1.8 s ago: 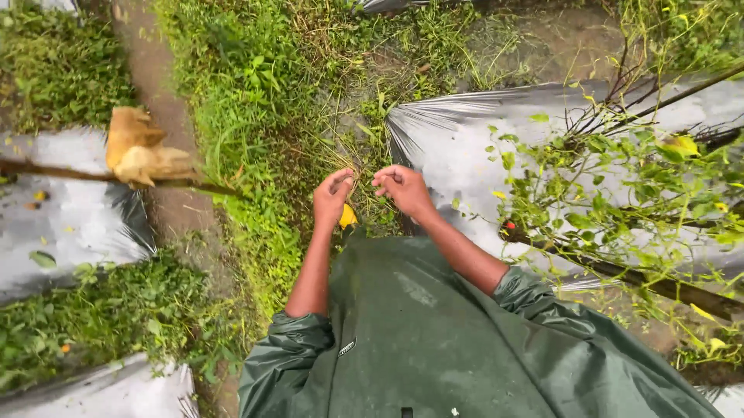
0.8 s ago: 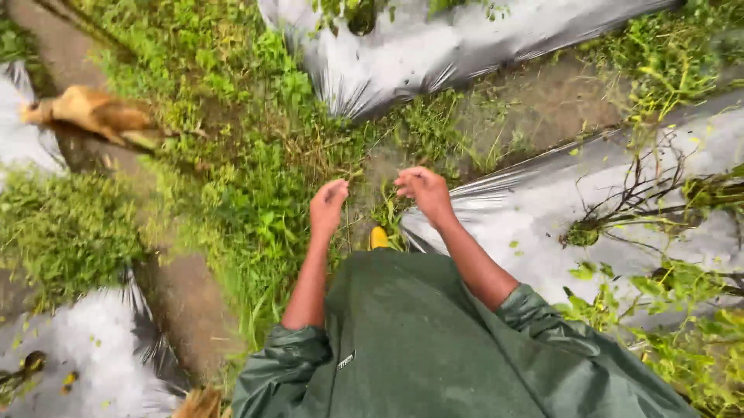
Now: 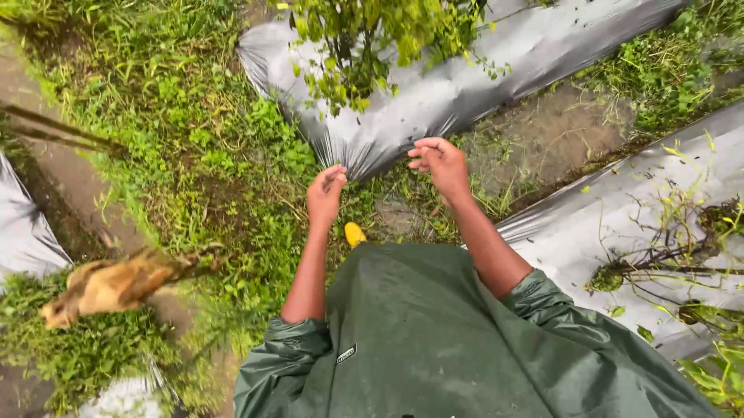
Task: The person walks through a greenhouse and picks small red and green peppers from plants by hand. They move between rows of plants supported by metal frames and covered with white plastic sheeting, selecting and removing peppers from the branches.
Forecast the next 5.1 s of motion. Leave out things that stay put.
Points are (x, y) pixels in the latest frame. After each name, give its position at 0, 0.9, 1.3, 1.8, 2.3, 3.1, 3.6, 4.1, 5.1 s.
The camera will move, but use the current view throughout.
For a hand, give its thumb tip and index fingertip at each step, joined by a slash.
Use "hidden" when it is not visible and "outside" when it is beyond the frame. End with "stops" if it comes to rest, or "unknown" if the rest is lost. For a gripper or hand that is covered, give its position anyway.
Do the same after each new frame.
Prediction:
left hand: (342, 177)/(340, 168) outside unknown
right hand: (426, 154)/(417, 147) outside outside outside outside outside outside outside outside

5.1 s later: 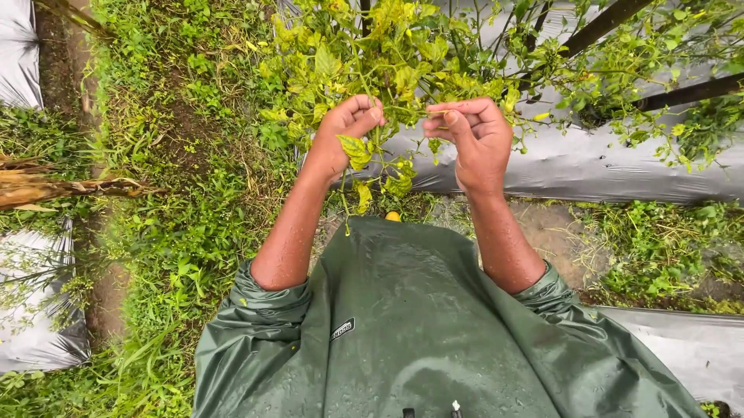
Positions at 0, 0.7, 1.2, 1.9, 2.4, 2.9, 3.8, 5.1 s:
left hand: (378, 111)/(382, 112) (372, 105)/(378, 106) (379, 118)/(374, 126) (346, 128)/(349, 127) (335, 131)/(341, 130) (330, 119)/(336, 115) (329, 80)/(338, 63) (426, 354)/(426, 366)
right hand: (451, 110)/(450, 109) (451, 109)/(434, 98) (381, 104)/(397, 83) (483, 22)/(481, 33) (402, 17)/(392, 4) (410, 2)/outside (429, 79)/(429, 89) (451, 118)/(477, 114)

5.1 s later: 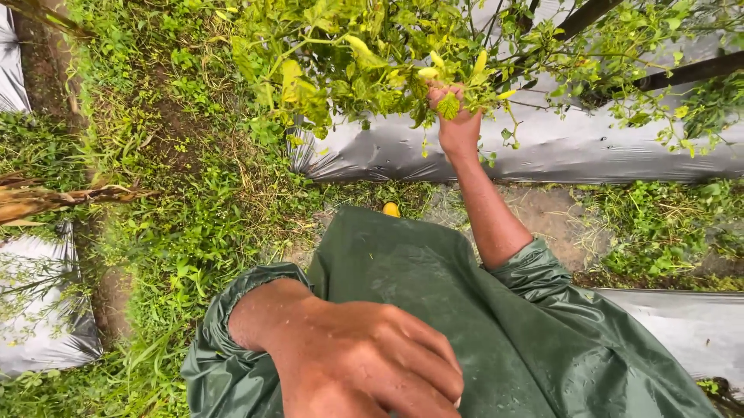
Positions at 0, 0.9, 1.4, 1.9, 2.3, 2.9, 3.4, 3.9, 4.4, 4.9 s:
left hand: outside (410, 93)/(410, 63) (380, 105)/(381, 98) (377, 130)/(387, 120) (383, 139)/(392, 130) (372, 155)/(380, 146) (362, 153)/(367, 148) (358, 160)/(367, 158) (357, 161)/(367, 157) (364, 164)/(375, 160)
right hand: (440, 110)/(467, 103) (388, 130)/(383, 122) (421, 78)/(411, 62) (396, 49)/(404, 37) (398, 44)/(405, 55) (407, 68)/(409, 70) (448, 71)/(438, 68) (418, 41)/(401, 21) (402, 43)/(389, 26) (442, 18)/(445, 6)

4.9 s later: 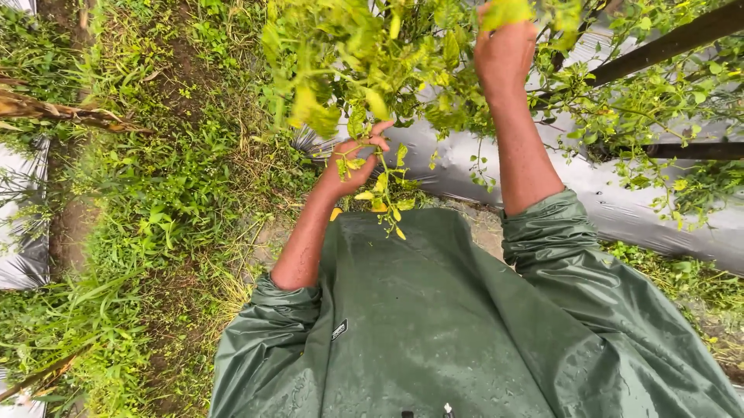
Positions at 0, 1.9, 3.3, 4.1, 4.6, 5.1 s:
left hand: (374, 155)/(386, 154) (401, 136)/(410, 114) (394, 103)/(404, 72) (490, 136)/(499, 130) (498, 134)/(503, 130) (475, 146)/(467, 148)

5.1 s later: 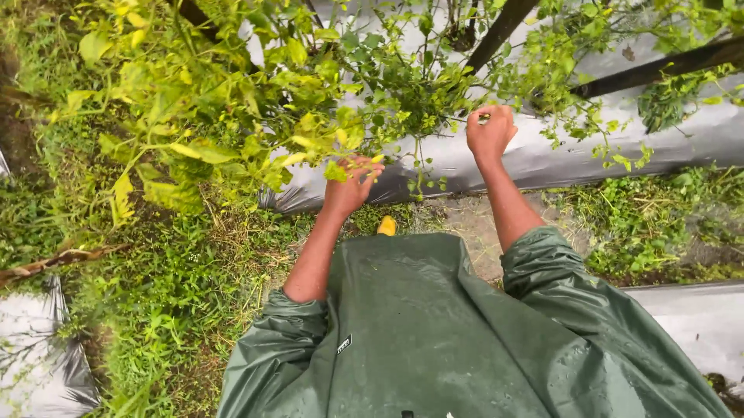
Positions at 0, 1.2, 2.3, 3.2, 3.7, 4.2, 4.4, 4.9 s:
small green pepper: (484, 117) (171, 301) outside outside outside outside outside outside
left hand: (378, 172)/(372, 177) (165, 312)/(159, 306) (2, 170)/(2, 164) outside outside outside outside outside
right hand: (477, 115)/(478, 114) (177, 293)/(180, 293) outside outside outside outside outside outside

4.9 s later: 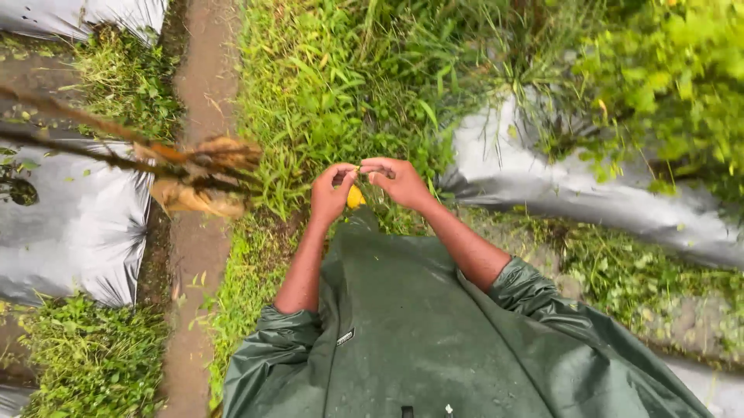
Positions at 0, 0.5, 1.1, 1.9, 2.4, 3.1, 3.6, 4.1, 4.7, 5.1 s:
small green pepper: (358, 170) (305, 49) hidden hidden hidden hidden hidden hidden hidden hidden
left hand: (354, 176)/(355, 171) (302, 51)/(303, 47) outside outside outside outside outside outside outside outside
right hand: (375, 179)/(363, 164) (341, 33)/(330, 20) outside outside outside outside outside outside outside outside

